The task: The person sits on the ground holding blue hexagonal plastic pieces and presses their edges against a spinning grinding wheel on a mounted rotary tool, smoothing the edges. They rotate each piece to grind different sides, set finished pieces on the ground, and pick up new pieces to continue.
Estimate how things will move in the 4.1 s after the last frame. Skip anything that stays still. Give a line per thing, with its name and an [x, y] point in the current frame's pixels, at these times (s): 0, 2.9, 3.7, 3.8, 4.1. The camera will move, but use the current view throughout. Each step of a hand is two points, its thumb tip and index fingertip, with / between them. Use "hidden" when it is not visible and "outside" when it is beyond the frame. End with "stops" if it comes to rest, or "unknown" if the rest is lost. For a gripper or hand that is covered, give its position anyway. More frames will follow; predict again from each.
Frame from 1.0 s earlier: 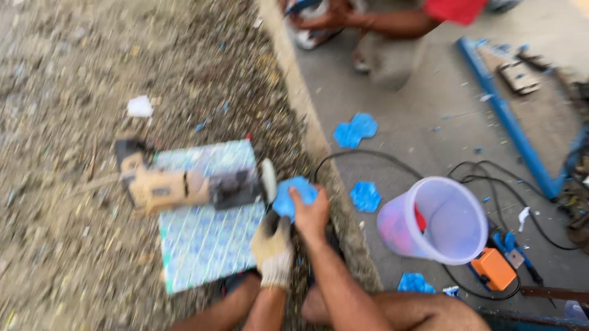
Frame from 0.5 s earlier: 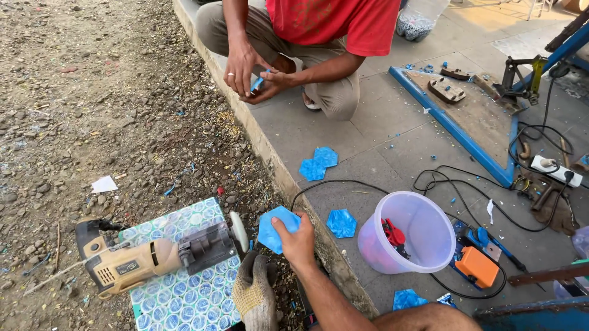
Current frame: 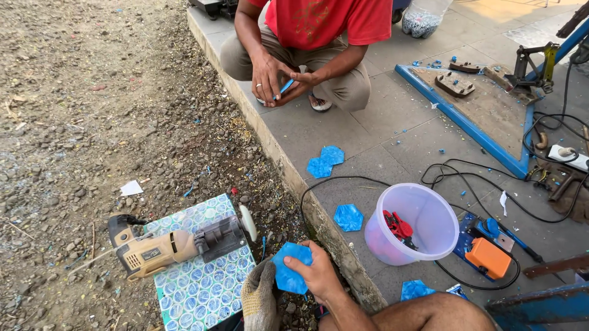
blue hexagonal plastic piece: [294, 268] outside outside outside [361, 320]
right hand: [287, 258]/[293, 249] outside outside outside outside/[371, 295]

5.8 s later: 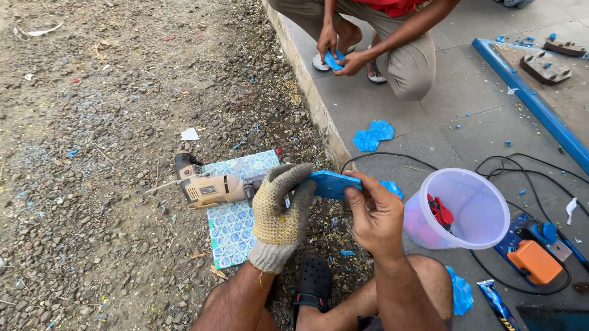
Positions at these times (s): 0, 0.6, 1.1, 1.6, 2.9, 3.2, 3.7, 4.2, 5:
blue hexagonal plastic piece: [333, 185] [344, 197] [348, 201] [346, 193] [308, 208] [310, 204] [309, 197] [321, 178] [338, 212]
left hand: [312, 187]/[306, 167] [323, 198]/[318, 174] [335, 215]/[330, 178] [324, 194]/[316, 174] [302, 229]/[300, 222] [301, 224]/[299, 219] [300, 218]/[297, 213] [302, 208]/[300, 201] [341, 213]/[328, 179]
right hand: [348, 189]/[349, 173] [360, 190]/[361, 171] [367, 186]/[361, 171] [342, 207]/[339, 195] [306, 212]/[307, 213] [306, 207]/[307, 210] [305, 201]/[306, 207] [319, 179]/[315, 177] [341, 213]/[330, 216]

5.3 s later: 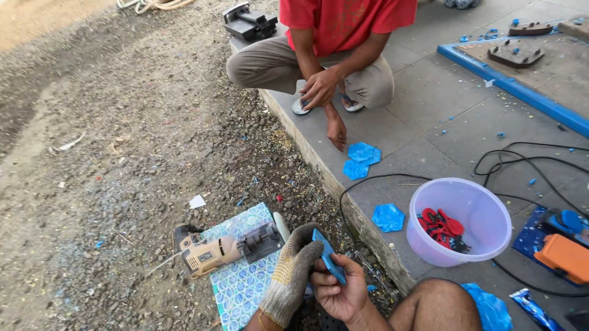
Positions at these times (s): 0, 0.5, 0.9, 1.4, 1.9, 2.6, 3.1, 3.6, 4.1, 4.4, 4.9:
blue hexagonal plastic piece: [329, 256] [332, 251] [311, 245] [315, 250] [311, 251] [311, 243] [314, 241] [310, 245] [322, 239] [403, 204] [357, 228]
left hand: [320, 246]/[316, 226] [331, 247]/[325, 222] [310, 238]/[305, 219] [313, 243]/[309, 221] [297, 240]/[303, 222] [310, 251]/[299, 211] [306, 237]/[303, 212] [294, 229]/[300, 216] [295, 226]/[297, 215] [286, 221]/[288, 214] [263, 222]/[263, 218]
right hand: [337, 254]/[324, 263] [354, 257]/[332, 266] [331, 252]/[316, 263] [327, 254]/[316, 268] [322, 253]/[308, 259] [321, 246]/[312, 263] [322, 244]/[309, 261] [317, 247]/[306, 260] [332, 241]/[321, 247] [407, 207]/[393, 204] [356, 234]/[351, 233]

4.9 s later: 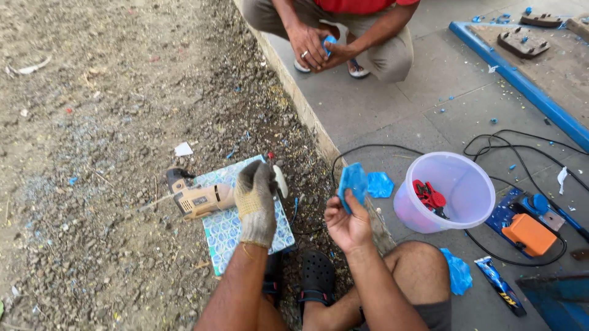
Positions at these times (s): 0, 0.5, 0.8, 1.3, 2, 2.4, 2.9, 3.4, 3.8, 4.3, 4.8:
blue hexagonal plastic piece: [353, 187] [313, 201] [311, 199] [307, 199] [315, 182] [321, 194] [316, 185] [309, 198] [304, 204] [308, 195] [310, 193]
left hand: [264, 166]/[262, 163] [229, 175]/[224, 173] [225, 174]/[220, 173] [227, 177]/[219, 175] [265, 175]/[264, 166] [306, 188]/[311, 167] [296, 177]/[296, 172] [251, 174]/[247, 173] [247, 178]/[241, 176] stops
right hand: [351, 192]/[347, 191] [307, 203]/[305, 206] [306, 202]/[305, 203] [301, 201]/[300, 203] [323, 184]/[317, 189] [330, 192]/[322, 199] [328, 213]/[319, 203] [308, 197]/[309, 193] [301, 204]/[303, 199] [306, 197]/[307, 193] [310, 193]/[309, 188]

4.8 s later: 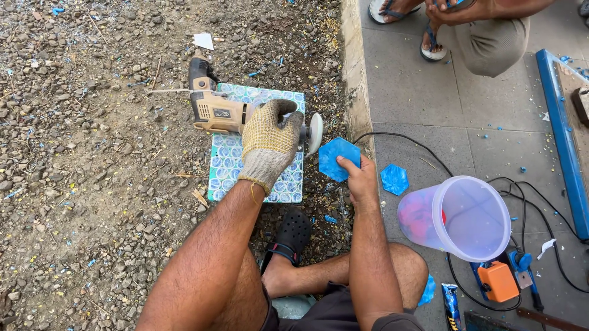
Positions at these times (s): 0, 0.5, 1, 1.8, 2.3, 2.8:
blue hexagonal plastic piece: [339, 159] [331, 165] [328, 182] [351, 205] [351, 187] [358, 156]
left hand: [300, 115]/[291, 108] [299, 116]/[290, 110] [301, 121]/[298, 115] [363, 181]/[366, 172] [354, 180]/[350, 166] [347, 146]/[346, 139]
right hand: [340, 158]/[340, 153] [332, 162]/[331, 157] [331, 179]/[324, 169] [356, 197]/[345, 185] [355, 184]/[345, 172] [366, 183]/[367, 171]

